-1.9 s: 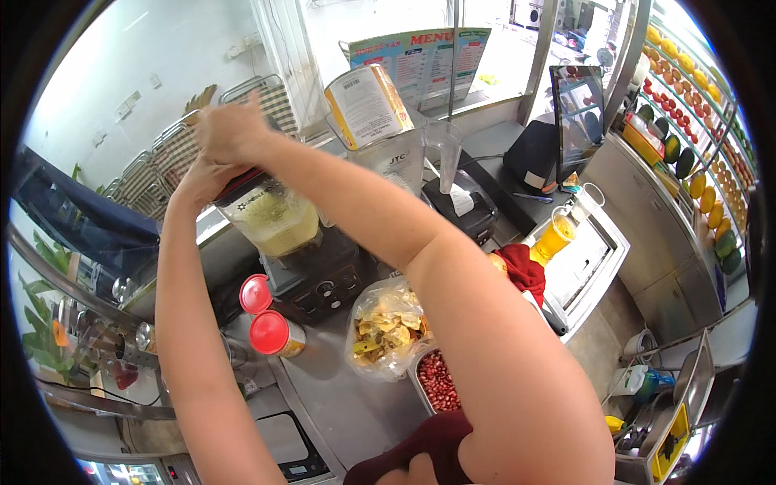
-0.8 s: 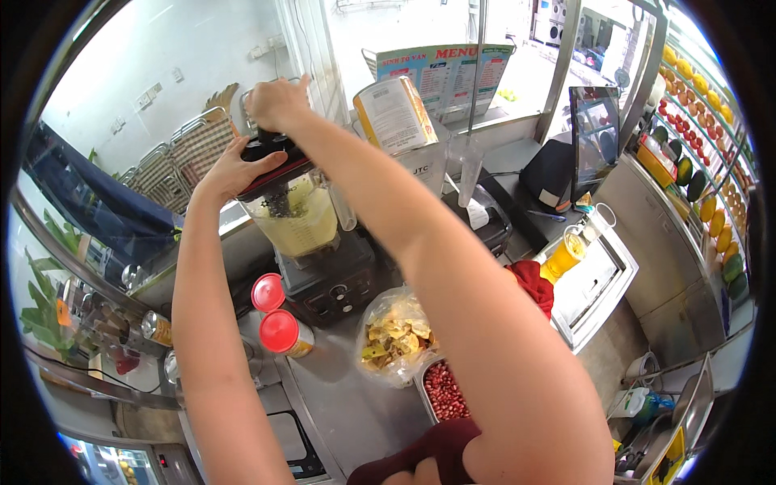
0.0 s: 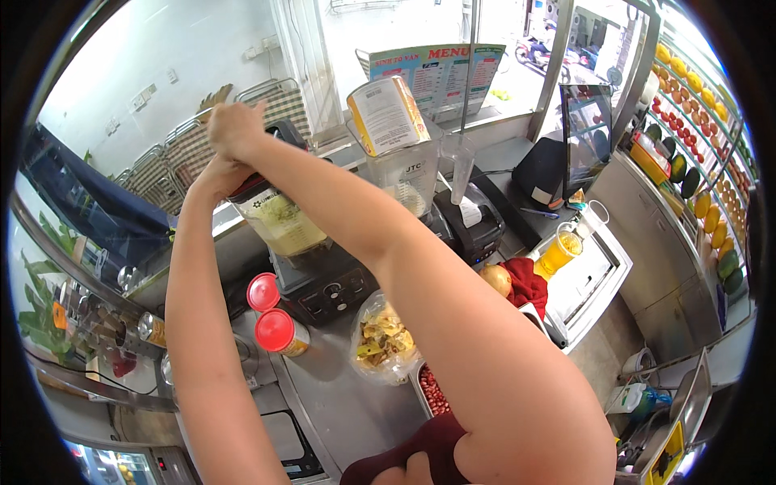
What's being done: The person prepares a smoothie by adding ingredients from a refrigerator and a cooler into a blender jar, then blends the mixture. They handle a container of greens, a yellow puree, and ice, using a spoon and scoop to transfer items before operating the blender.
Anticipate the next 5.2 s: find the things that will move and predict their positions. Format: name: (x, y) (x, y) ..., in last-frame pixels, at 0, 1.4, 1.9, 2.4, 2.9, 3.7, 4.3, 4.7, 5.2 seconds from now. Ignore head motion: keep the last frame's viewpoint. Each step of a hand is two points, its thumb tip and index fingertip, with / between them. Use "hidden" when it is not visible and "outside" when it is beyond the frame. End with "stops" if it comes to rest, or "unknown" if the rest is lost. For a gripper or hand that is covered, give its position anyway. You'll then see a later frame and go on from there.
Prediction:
black blender tamper: (246, 160) (258, 147) (276, 161) (263, 144) (246, 167) (262, 148) (264, 147) (282, 121) (257, 139)
left hand: (274, 160)/(263, 146) (280, 163)/(242, 143) (284, 157)/(272, 136) (279, 162)/(257, 150) (266, 164)/(260, 152) (271, 156)/(254, 148) (288, 161)/(267, 148) (295, 152)/(256, 147) (283, 161)/(245, 154)
right hand: (219, 122)/(232, 119) (225, 124)/(234, 126) (219, 128)/(231, 123) (244, 115)/(253, 110) (214, 139)/(219, 137) (239, 117)/(245, 119) (245, 131)/(250, 126) (258, 92)/(264, 100) (225, 113)/(232, 119)

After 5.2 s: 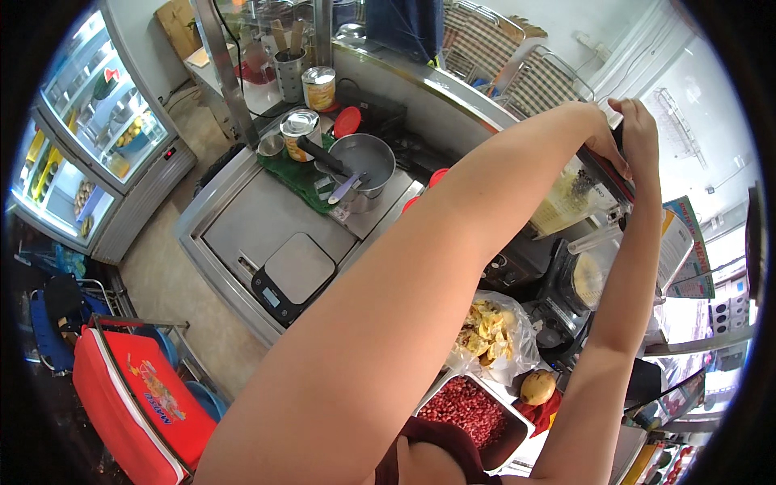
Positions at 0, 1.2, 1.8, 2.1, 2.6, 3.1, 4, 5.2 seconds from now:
black blender tamper: (616, 138) (586, 135) (600, 146) (606, 139) (600, 152) (604, 135) (611, 144) (613, 151)
left hand: (622, 185)/(592, 126) (606, 165)/(608, 139) (614, 159)/(611, 151) (615, 163)/(609, 141) (607, 166)/(606, 154) (610, 161)/(593, 134) (626, 183)/(613, 150) (611, 169)/(595, 127)
right hand: (628, 99)/(617, 102) (601, 88)/(610, 94) (625, 108)/(628, 110) (627, 112)/(624, 112) (613, 104)/(612, 111) (615, 107)/(614, 108) (611, 104)/(612, 105) (620, 120)/(620, 117)

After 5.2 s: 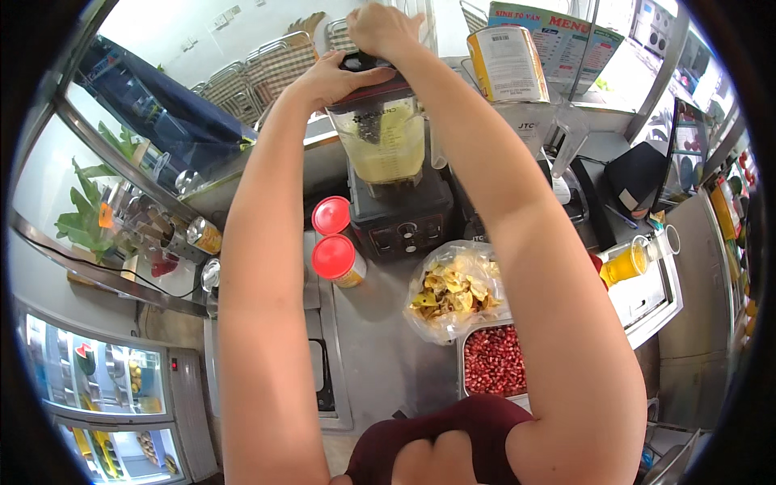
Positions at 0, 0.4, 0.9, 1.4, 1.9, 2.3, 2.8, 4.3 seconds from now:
left hand: (379, 75)/(346, 62) (382, 73)/(360, 59) (380, 74)/(357, 56) (383, 76)/(357, 65) (377, 72)/(358, 61) (387, 72)/(373, 59) (382, 72)/(352, 58) (388, 75)/(347, 54)
right hand: (339, 39)/(344, 35) (330, 27)/(337, 29) (335, 24)/(347, 20) (320, 35)/(329, 28) (338, 26)/(349, 20) (319, 35)/(329, 26) (343, 29)/(347, 32) (323, 21)/(321, 27)

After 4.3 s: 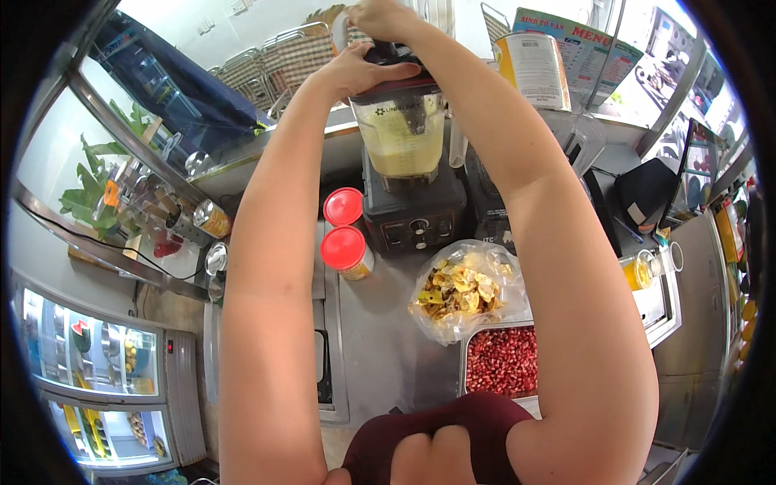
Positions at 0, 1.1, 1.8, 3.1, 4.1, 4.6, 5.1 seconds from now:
black blender tamper: (386, 52) (386, 59) (367, 68) (386, 52) (393, 45) (393, 51) (400, 44)
left hand: (413, 75)/(372, 50) (413, 77)/(383, 58) (401, 74)/(396, 62) (413, 85)/(380, 61) (425, 80)/(374, 70) (425, 79)/(389, 55) (426, 77)/(372, 45)
right hand: (351, 16)/(348, 22) (364, 29)/(372, 30) (330, 38)/(332, 36) (345, 22)/(352, 28) (367, 14)/(361, 24) (366, 17)/(375, 21) (393, 6)/(395, 13)

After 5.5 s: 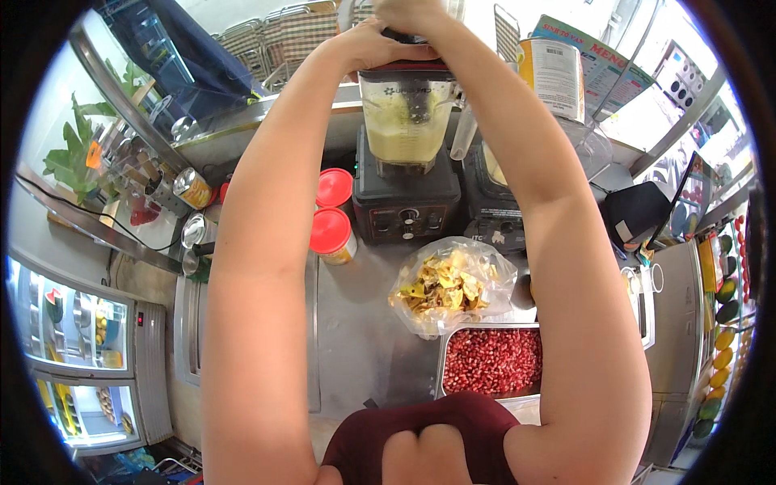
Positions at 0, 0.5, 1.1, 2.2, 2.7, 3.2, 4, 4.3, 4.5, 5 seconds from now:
black blender tamper: (407, 36) (415, 30) (411, 35) (396, 42) (407, 35) (391, 50) (399, 38) (405, 38) (393, 45) (395, 49)
left hand: (448, 62)/(401, 35) (433, 60)/(396, 33) (428, 60)/(387, 31) (426, 62)/(404, 45) (433, 58)/(400, 37) (420, 65)/(403, 52) (432, 55)/(403, 33) (428, 58)/(399, 38) (420, 62)/(393, 36) (436, 58)/(411, 43)
right hand: (376, 4)/(382, 8) (400, 4)/(407, 6) outside/(405, 8) (357, 11)/(369, 13) outside/(406, 1) (359, 7)/(352, 7) outside/(399, 2) outside/(399, 5) (378, 9)/(386, 13) (367, 6)/(373, 9)

